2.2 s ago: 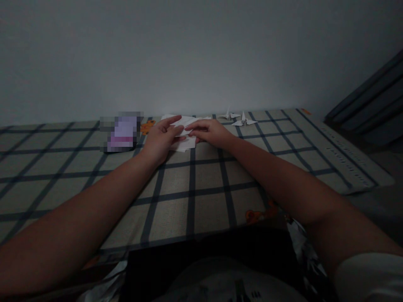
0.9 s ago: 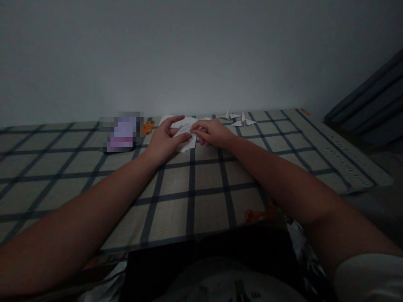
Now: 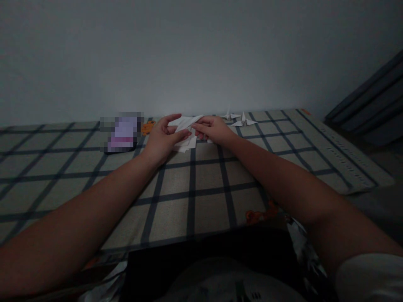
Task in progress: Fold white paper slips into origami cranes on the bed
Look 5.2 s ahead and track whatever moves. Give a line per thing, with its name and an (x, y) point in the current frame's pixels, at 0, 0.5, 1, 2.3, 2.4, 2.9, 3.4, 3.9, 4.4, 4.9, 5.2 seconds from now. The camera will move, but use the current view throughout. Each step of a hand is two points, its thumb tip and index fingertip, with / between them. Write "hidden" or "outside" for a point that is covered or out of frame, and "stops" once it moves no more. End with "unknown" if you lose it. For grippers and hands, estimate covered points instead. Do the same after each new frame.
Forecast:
partly folded white paper crane: (187, 124) (188, 125) (188, 126) (190, 126) (190, 126) (190, 124) (191, 129) (189, 129) (188, 129) (188, 131) (188, 134)
left hand: (190, 133)/(181, 117) (191, 135)/(182, 118) (190, 134)/(182, 120) (190, 135)/(186, 122) (190, 135)/(186, 122) (189, 133)/(184, 120) (190, 130)/(187, 127) (191, 132)/(183, 134) (190, 131)/(185, 136) stops
right hand: (190, 125)/(192, 130) (191, 126)/(193, 131) (193, 124)/(196, 131) (194, 124)/(197, 129) (194, 124)/(198, 129) (195, 116)/(196, 126) (191, 124)/(198, 129) (188, 128)/(194, 132) (189, 132)/(191, 133) (188, 136)/(195, 136) (187, 135)/(194, 136)

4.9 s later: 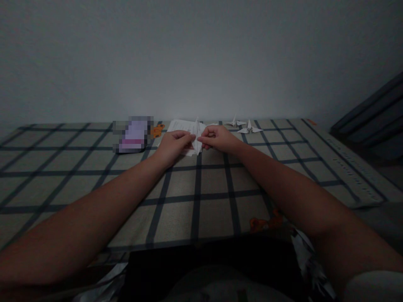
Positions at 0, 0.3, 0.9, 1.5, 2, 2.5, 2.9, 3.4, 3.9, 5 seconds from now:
left hand: (198, 137)/(193, 141) (199, 136)/(194, 142) (199, 135)/(193, 142) (199, 135)/(191, 142) (199, 133)/(194, 137) (196, 130)/(193, 130) (198, 132)/(195, 132) (196, 131)/(194, 132) (199, 134)/(194, 136) (193, 132)/(189, 132)
right hand: (196, 140)/(203, 141) (196, 140)/(202, 141) (197, 139)/(202, 145) (196, 141)/(202, 147) (196, 142)/(199, 143) (197, 136)/(201, 138) (197, 137)/(203, 141) (197, 138)/(201, 141) (199, 132)/(204, 134) (198, 139)/(196, 133)

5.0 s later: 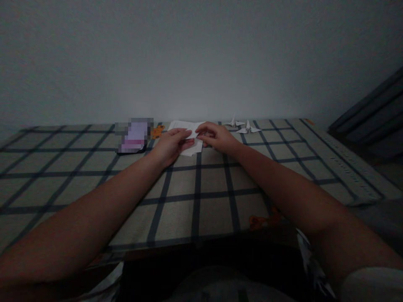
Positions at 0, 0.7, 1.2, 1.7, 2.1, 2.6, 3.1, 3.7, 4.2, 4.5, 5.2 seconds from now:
left hand: (193, 133)/(189, 133) (195, 133)/(195, 133) (199, 139)/(198, 137) (201, 139)/(196, 137) (200, 137)/(194, 135) (201, 138)/(195, 139) (199, 137)/(192, 143) (198, 136)/(192, 142) (196, 133)/(190, 141) (193, 129)/(189, 137) (197, 135)/(194, 138)
right hand: (198, 139)/(196, 134) (198, 138)/(197, 138) (199, 138)/(200, 138) (199, 136)/(201, 128) (197, 132)/(200, 137) (199, 135)/(201, 138) (196, 135)/(201, 141) (197, 141)/(200, 145) stops

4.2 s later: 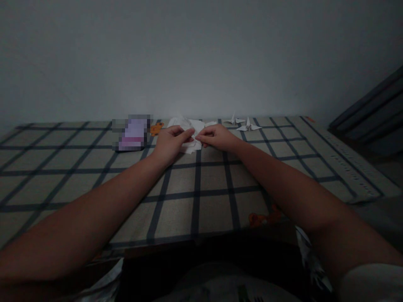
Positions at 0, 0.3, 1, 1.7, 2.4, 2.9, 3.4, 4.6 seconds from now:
left hand: (195, 130)/(190, 138) (192, 126)/(188, 135) (196, 132)/(193, 136) (193, 126)/(191, 133) (192, 126)/(189, 131) (193, 124)/(189, 130) (196, 130)/(187, 128) (199, 135)/(195, 131)
right hand: (195, 139)/(198, 143) (195, 137)/(199, 142) (196, 138)/(201, 142) (196, 140)/(201, 144) (194, 135)/(203, 142) (196, 131)/(201, 140) (194, 132)/(198, 134) (195, 130)/(198, 133)

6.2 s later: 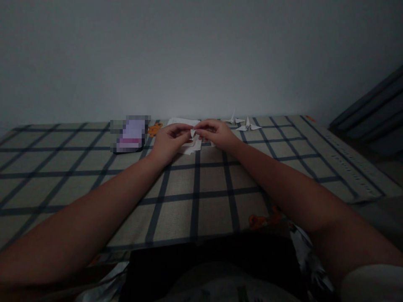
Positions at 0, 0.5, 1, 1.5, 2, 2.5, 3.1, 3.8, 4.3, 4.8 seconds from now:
left hand: (195, 133)/(193, 129) (197, 133)/(194, 131) (196, 129)/(192, 134) (195, 131)/(192, 132) (194, 131)/(192, 132) (194, 133)/(191, 134) (195, 134)/(190, 130) (194, 136)/(185, 126) (195, 136)/(184, 127) (193, 133)/(181, 126)
right hand: (194, 133)/(194, 131) (195, 129)/(197, 131) (193, 132)/(197, 132) (194, 132)/(196, 131) (195, 132)/(196, 132) (195, 133)/(198, 133) (194, 133)/(202, 126) (194, 132)/(198, 134) stops

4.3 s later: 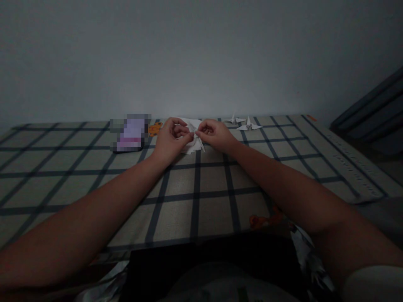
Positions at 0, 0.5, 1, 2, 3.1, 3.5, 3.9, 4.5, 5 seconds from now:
partly folded white paper crane: (195, 136) (192, 131) (191, 128) (192, 135) (190, 142) (192, 141) (192, 141) (194, 139) (195, 140)
left hand: (195, 136)/(184, 126) (193, 133)/(181, 125) (190, 131)/(177, 123) (196, 131)/(191, 137) (195, 133)/(193, 136) stops
right hand: (194, 134)/(199, 134) (197, 132)/(199, 134) (195, 133)/(196, 134) (195, 124)/(196, 122) (198, 131)/(199, 130) stops

